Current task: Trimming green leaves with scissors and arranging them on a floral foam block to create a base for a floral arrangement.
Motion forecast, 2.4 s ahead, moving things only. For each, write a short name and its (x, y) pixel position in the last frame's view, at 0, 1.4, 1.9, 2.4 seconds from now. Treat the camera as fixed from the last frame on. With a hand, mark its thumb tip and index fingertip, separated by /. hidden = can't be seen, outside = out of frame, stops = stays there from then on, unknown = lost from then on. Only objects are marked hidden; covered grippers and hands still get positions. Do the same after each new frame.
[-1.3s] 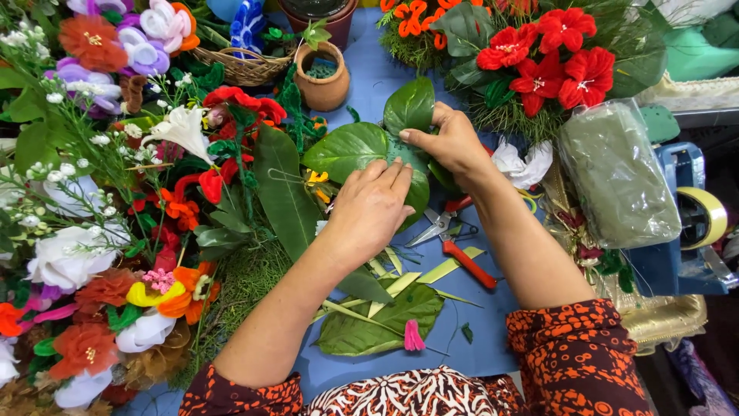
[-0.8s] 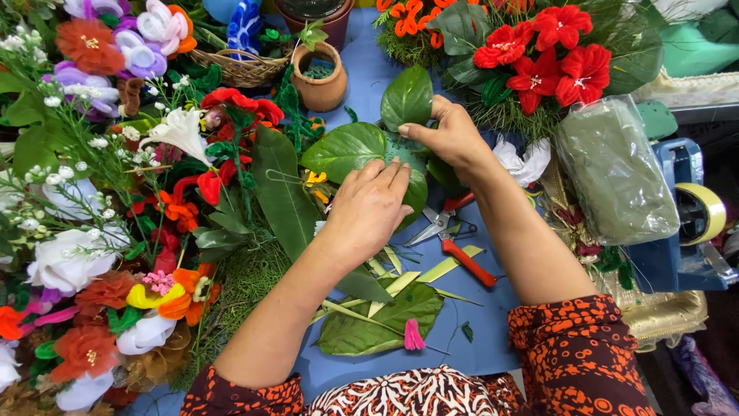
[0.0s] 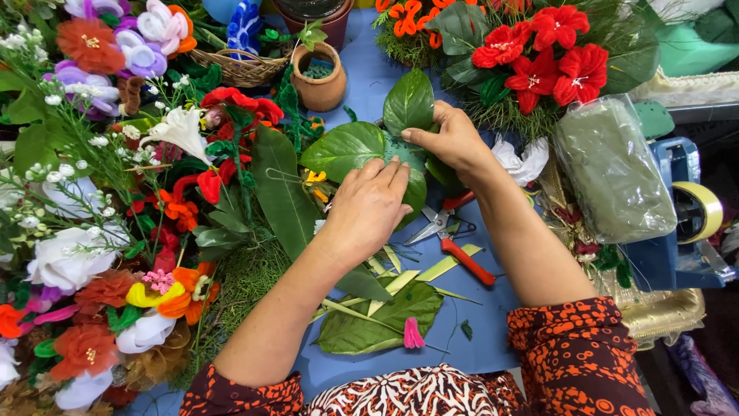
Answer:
rounded dark green leaf: (409, 103) (410, 119) stops
glossy bright green leaf: (442, 172) (448, 152) (456, 156) (456, 156)
left hand: (406, 211)/(405, 166) (398, 185)/(398, 141) (351, 184)/(327, 136) (375, 240)/(375, 209)
right hand: (401, 137)/(405, 127) (466, 149)/(460, 133) (456, 226)/(445, 224) (421, 255)/(415, 231)

